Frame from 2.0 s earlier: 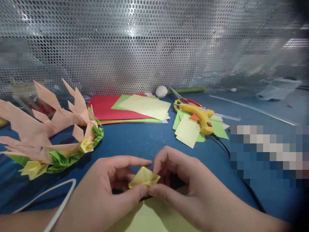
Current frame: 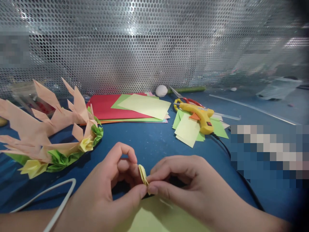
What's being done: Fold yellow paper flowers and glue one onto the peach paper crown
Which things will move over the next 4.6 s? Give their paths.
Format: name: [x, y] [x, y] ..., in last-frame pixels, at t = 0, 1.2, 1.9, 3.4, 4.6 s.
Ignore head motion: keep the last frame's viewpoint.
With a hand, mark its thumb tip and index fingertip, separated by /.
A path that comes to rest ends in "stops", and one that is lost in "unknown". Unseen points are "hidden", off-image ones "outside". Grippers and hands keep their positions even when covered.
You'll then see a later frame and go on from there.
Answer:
folded yellow paper flower: [143, 175] [147, 173] [147, 168] [149, 180] [141, 167]
left hand: [144, 184]/[136, 173] [145, 176]/[136, 170] [137, 174]/[151, 179] [146, 180]/[141, 186] [149, 156]/[150, 154]
right hand: [146, 185]/[148, 196] [145, 181]/[148, 184] [143, 172]/[144, 179] [154, 187]/[146, 190] [151, 178]/[140, 171]

